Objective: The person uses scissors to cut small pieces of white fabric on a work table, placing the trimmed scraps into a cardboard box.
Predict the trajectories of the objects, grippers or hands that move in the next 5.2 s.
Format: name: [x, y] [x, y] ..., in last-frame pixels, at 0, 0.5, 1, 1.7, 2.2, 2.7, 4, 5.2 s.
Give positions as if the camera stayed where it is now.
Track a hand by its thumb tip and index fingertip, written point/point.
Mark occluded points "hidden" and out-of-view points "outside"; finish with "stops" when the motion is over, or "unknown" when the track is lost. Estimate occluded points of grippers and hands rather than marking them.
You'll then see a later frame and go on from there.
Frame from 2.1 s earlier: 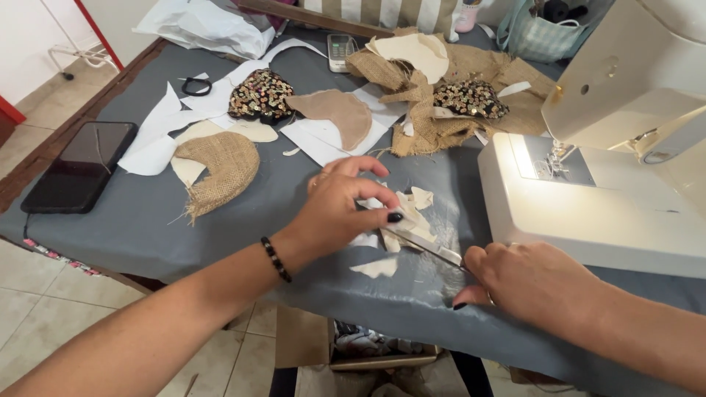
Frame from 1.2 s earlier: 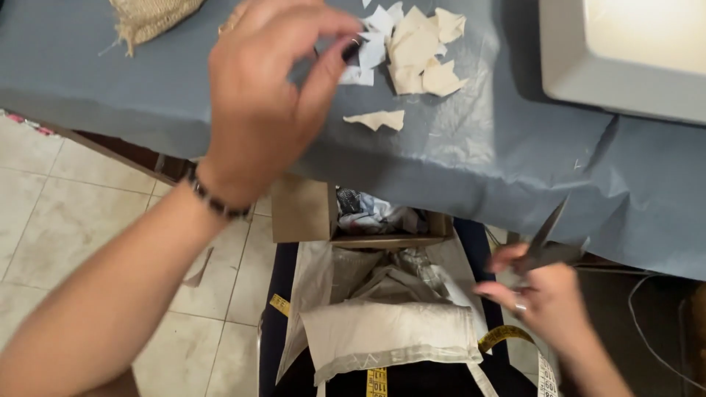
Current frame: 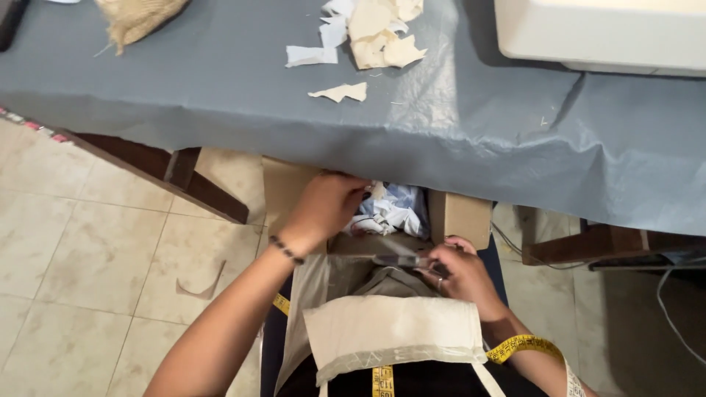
metal scissors: [410, 260] [537, 204] outside [365, 97] [382, 123] [377, 93] [416, 280] [465, 261]
cream fabric strip: [375, 191] [400, 195] [328, 26] [330, 25] [329, 7] [334, 34] [336, 88] [336, 88]
left hand: [364, 192]/[372, 186] [379, 210]/[379, 199] [299, 37]/[317, 23] [300, 11]/[318, 11] outside [319, 34]/[344, 26] [375, 218]/[375, 220] [359, 218]/[379, 206]
right hand: [424, 273]/[430, 258] [423, 254]/[469, 221] [490, 78]/[517, 65] [368, 123]/[376, 177] [398, 151]/[391, 199] [378, 117]/[386, 165] [429, 289]/[430, 271] [422, 275]/[441, 258]

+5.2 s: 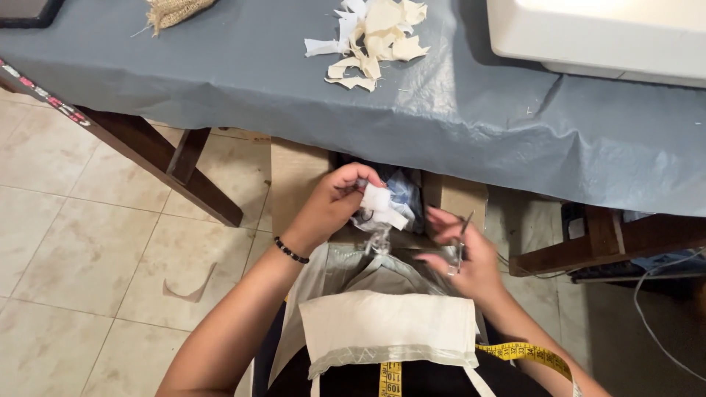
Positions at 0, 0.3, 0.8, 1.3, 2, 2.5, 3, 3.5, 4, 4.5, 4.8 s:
metal scissors: [461, 240] [447, 197] [455, 173] [483, 104] outside [393, 10] [387, 24] [447, 28] [424, 24] [440, 18] [436, 23]
white fabric piece with red thread: [376, 204] [379, 199] [373, 192] [379, 185] outside outside [350, 13] outside outside outside outside
left hand: [364, 195]/[384, 182] [361, 185]/[377, 183] [351, 191]/[375, 161] [374, 188]/[362, 149] outside outside [358, 15]/[348, 14] outside outside outside outside
right hand: [420, 254]/[439, 238] [408, 205]/[425, 212] [392, 179]/[416, 184] [398, 156]/[427, 148] [430, 51]/[461, 14] [386, 65]/[435, 66] [383, 74]/[426, 74] [445, 109]/[503, 71] [437, 75]/[474, 52] [459, 78]/[501, 57] [441, 76]/[492, 52]

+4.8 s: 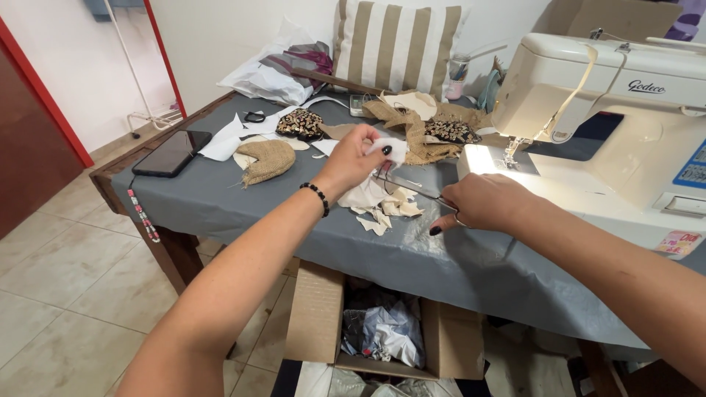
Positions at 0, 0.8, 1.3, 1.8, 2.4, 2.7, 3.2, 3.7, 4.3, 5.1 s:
metal scissors: [428, 196] [445, 184] [392, 197] [418, 214] [439, 192] [398, 145] [417, 130] [433, 123] [426, 159] [428, 246]
white fabric piece with red thread: [389, 151] [364, 186] [374, 195] [374, 194] [383, 188] [391, 174] [395, 186] [382, 181] [369, 172] [383, 172]
left hand: [389, 153]/[383, 142] [355, 200]/[347, 169] [368, 189]/[376, 181] [377, 185]/[380, 189] [384, 154]/[391, 163] [387, 147]/[393, 160] [397, 252]/[394, 234] [387, 187]/[386, 173] [365, 181]/[364, 157] [380, 182]/[377, 162]
right hand: [433, 227]/[465, 215] [442, 215]/[474, 207] [407, 229]/[407, 223] [421, 244]/[429, 240] [415, 231]/[420, 199] [382, 181]/[387, 174] [392, 162]/[396, 164] [407, 156]/[412, 155] [416, 197]/[421, 196] [420, 275]/[435, 305]

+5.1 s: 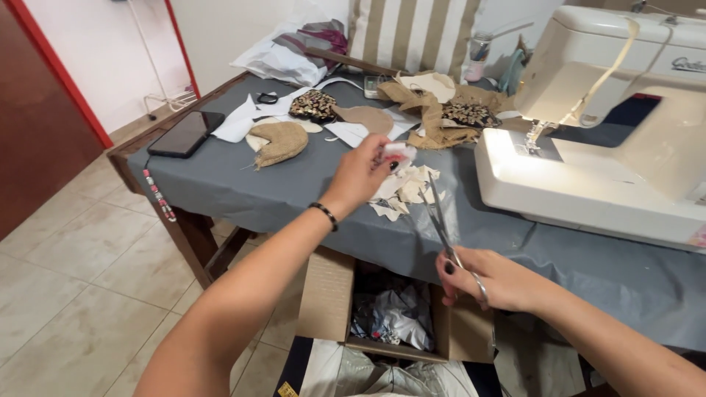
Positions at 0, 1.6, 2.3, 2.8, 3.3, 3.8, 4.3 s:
metal scissors: [441, 232] [498, 350] [445, 388] [446, 390] [441, 384] [439, 386] [447, 379]
white fabric piece with red thread: [397, 156] hidden hidden hidden [405, 173] stops
small black loop with scrap: hidden hidden hidden [410, 327] [392, 136] hidden hidden
left hand: [394, 166]/[392, 145] [409, 235]/[400, 238] [393, 339]/[391, 344] [403, 322]/[410, 322] [377, 136]/[402, 130] [382, 156]/[401, 143] [428, 302]/[428, 304]
right hand: [433, 261]/[446, 291] [473, 382]/[474, 365] outside/[444, 393] outside/[449, 392] outside/[442, 390] [448, 393]/[443, 392] [442, 389]/[449, 385]

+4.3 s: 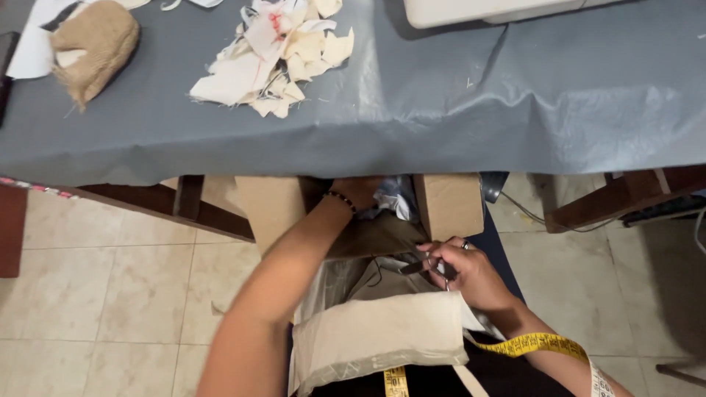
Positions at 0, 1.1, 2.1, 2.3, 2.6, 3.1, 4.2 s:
metal scissors: [426, 264] [426, 265] [430, 264] [428, 266] [431, 266] [434, 272] [430, 287]
blue checked cloth: [392, 190] [389, 234] [374, 250] stops
clear plastic bag of scraps: hidden [375, 189] [375, 189] [375, 189] [385, 191] [369, 197] [370, 212]
left hand: [385, 193]/[390, 191] [399, 218]/[397, 214] [392, 216]/[388, 212] [388, 216]/[392, 206] [392, 205]/[395, 198] [384, 225]/[384, 216] [371, 237]/[371, 241]
right hand: [422, 276]/[429, 270] [429, 281]/[427, 273] [435, 292]/[436, 279] [435, 292]/[435, 280] [434, 292]/[433, 278] [437, 285]/[434, 274] [421, 286]/[422, 274]

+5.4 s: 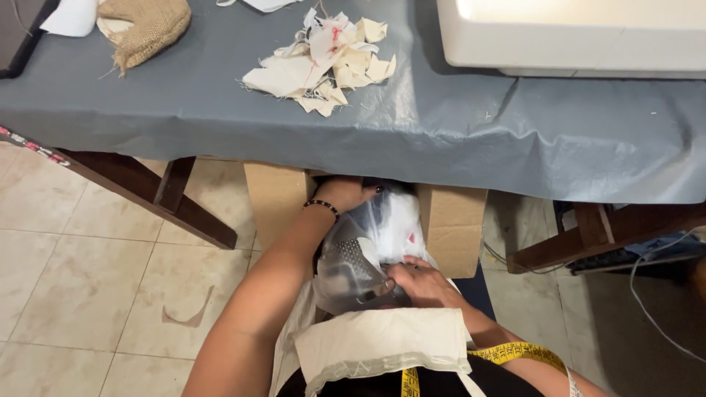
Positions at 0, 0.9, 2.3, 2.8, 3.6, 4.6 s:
metal scissors: [381, 290] [441, 301] [400, 266] [399, 263] [430, 295] [408, 237]
clear plastic bag of scraps: [370, 248] [383, 256] [392, 228] [393, 225] [382, 231] [344, 176]
bunch of white and green fabric scraps: hidden hidden hidden hidden [335, 216] [320, 222]
left hand: [383, 186]/[363, 185] [370, 248]/[367, 251] [375, 209]/[377, 208] [393, 197]/[390, 200] [337, 217]/[337, 215] [324, 243]/[322, 218]
right hand: [387, 312]/[391, 278] [424, 302]/[410, 298] [405, 273]/[407, 263] [396, 269]/[403, 262] [438, 257]/[422, 244] [439, 264]/[429, 247]

